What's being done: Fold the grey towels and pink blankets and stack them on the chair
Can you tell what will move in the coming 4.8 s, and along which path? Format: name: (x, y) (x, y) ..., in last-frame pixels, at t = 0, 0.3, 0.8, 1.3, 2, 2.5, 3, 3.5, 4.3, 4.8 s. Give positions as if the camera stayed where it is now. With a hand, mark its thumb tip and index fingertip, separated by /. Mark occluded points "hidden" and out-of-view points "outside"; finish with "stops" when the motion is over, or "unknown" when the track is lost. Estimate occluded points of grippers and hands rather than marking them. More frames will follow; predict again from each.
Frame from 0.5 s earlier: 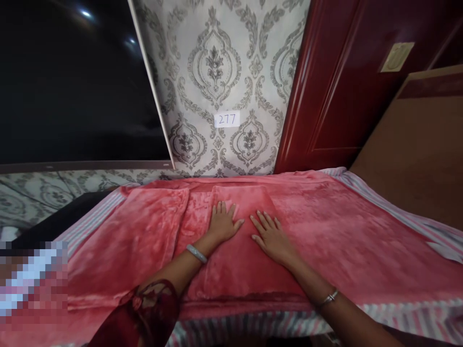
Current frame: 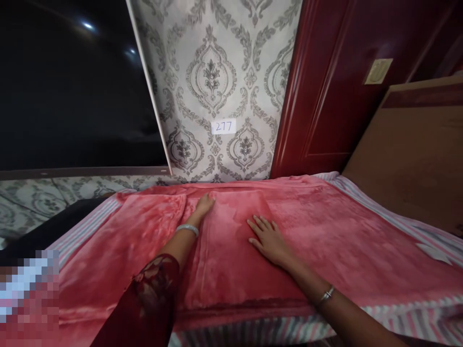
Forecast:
left hand: (214, 200)/(212, 195) (211, 200)/(208, 194) (227, 206)/(221, 194) (231, 220)/(226, 208) (217, 291)/(217, 254) (209, 313)/(211, 270) (198, 298)/(209, 289) (186, 302)/(198, 299) (198, 247)/(195, 253) (198, 245)/(194, 251)
right hand: (251, 235)/(248, 220) (246, 208)/(247, 197) (244, 211)/(247, 202) (245, 211)/(247, 202) (239, 240)/(237, 222) (233, 263)/(230, 239) (228, 280)/(221, 257) (230, 281)/(222, 259) (225, 282)/(218, 256) (223, 289)/(213, 263)

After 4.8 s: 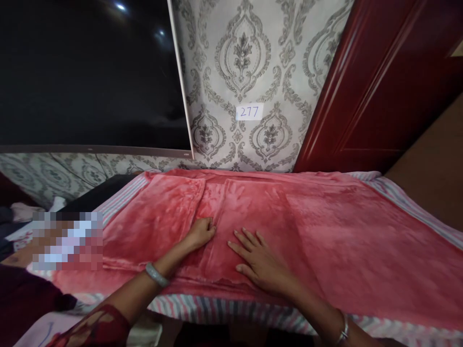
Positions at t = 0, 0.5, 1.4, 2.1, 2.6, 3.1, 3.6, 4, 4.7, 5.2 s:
left hand: (214, 226)/(210, 230) (232, 185)/(227, 182) (228, 189)/(220, 180) (225, 210)/(218, 195) (221, 215)/(224, 195) (240, 218)/(234, 204) (244, 195)/(238, 186) (244, 196)/(233, 187) (236, 255)/(232, 228) (189, 227)/(187, 210)
right hand: (236, 267)/(228, 244) (254, 196)/(257, 186) (253, 198)/(257, 191) (255, 209)/(255, 198) (244, 255)/(239, 231) (246, 278)/(230, 258) (253, 202)/(256, 193) (254, 202)/(256, 193) (256, 204)/(257, 195) (218, 233)/(217, 217)

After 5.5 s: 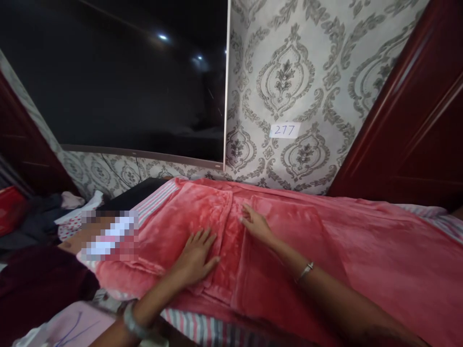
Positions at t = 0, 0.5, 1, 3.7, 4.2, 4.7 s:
pink fleece blanket: (230, 241) (231, 244) (232, 242) (273, 249) stops
left hand: (217, 259)/(216, 235) (198, 268)/(211, 259) (208, 265)/(217, 251) (252, 210)/(245, 205) (254, 217)/(246, 205) (260, 221)/(253, 209)
right hand: (239, 219)/(238, 204) (224, 202)/(225, 193) (224, 203)/(227, 191) (319, 235)/(320, 215) (320, 237)/(325, 217) (322, 241)/(329, 222)

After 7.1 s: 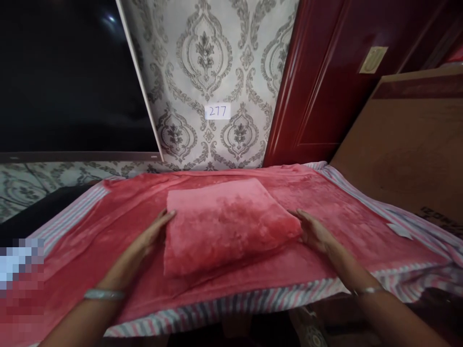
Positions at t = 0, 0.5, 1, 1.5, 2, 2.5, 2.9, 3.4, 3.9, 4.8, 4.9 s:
pink fleece blanket: (226, 226) (224, 209) (221, 229) (224, 229) (225, 229) (217, 232) (219, 228) (220, 230) (226, 228) (219, 230) (219, 230)
right hand: (292, 211)/(283, 210) (273, 197)/(268, 181) (274, 227)/(271, 219) (284, 260)/(286, 237) (287, 250)/(284, 234) (274, 214)/(271, 202) (263, 193)/(260, 179) (282, 226)/(278, 208) (284, 236)/(281, 215) (228, 207)/(224, 190) (224, 204)/(224, 190)

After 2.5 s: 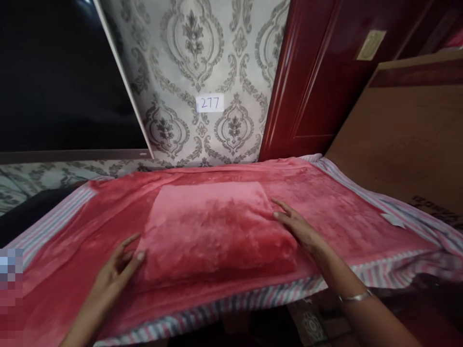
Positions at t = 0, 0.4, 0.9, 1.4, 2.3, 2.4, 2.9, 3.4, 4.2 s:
pink fleece blanket: (213, 231) (215, 227) (217, 229) (222, 226) (215, 229) stops
left hand: (144, 248)/(140, 235) (164, 225)/(157, 209) (150, 262)/(144, 234) (151, 264)/(150, 242) (205, 216)/(204, 197) (206, 206)/(203, 191) (206, 209)/(202, 195) (189, 205)/(181, 193) (221, 251)/(222, 228)
right hand: (272, 211)/(268, 199) (260, 189)/(256, 175) (280, 224)/(275, 205) (282, 234)/(279, 212) (224, 205)/(219, 188) (219, 202)/(219, 187) (221, 205)/(222, 192) (244, 200)/(248, 189) (231, 240)/(227, 221)

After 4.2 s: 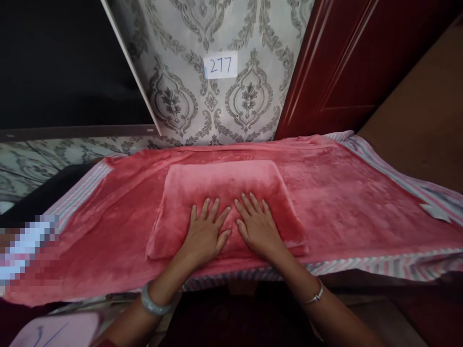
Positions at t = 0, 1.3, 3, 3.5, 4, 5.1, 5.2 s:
left hand: (227, 230)/(229, 209) (166, 223)/(145, 208) (188, 169)/(185, 175) unknown
right hand: (238, 220)/(234, 202) (286, 216)/(291, 198) (248, 167)/(248, 172) (262, 166)/(261, 170) (235, 158)/(235, 163) (244, 169)/(245, 173) (249, 169)/(250, 171)

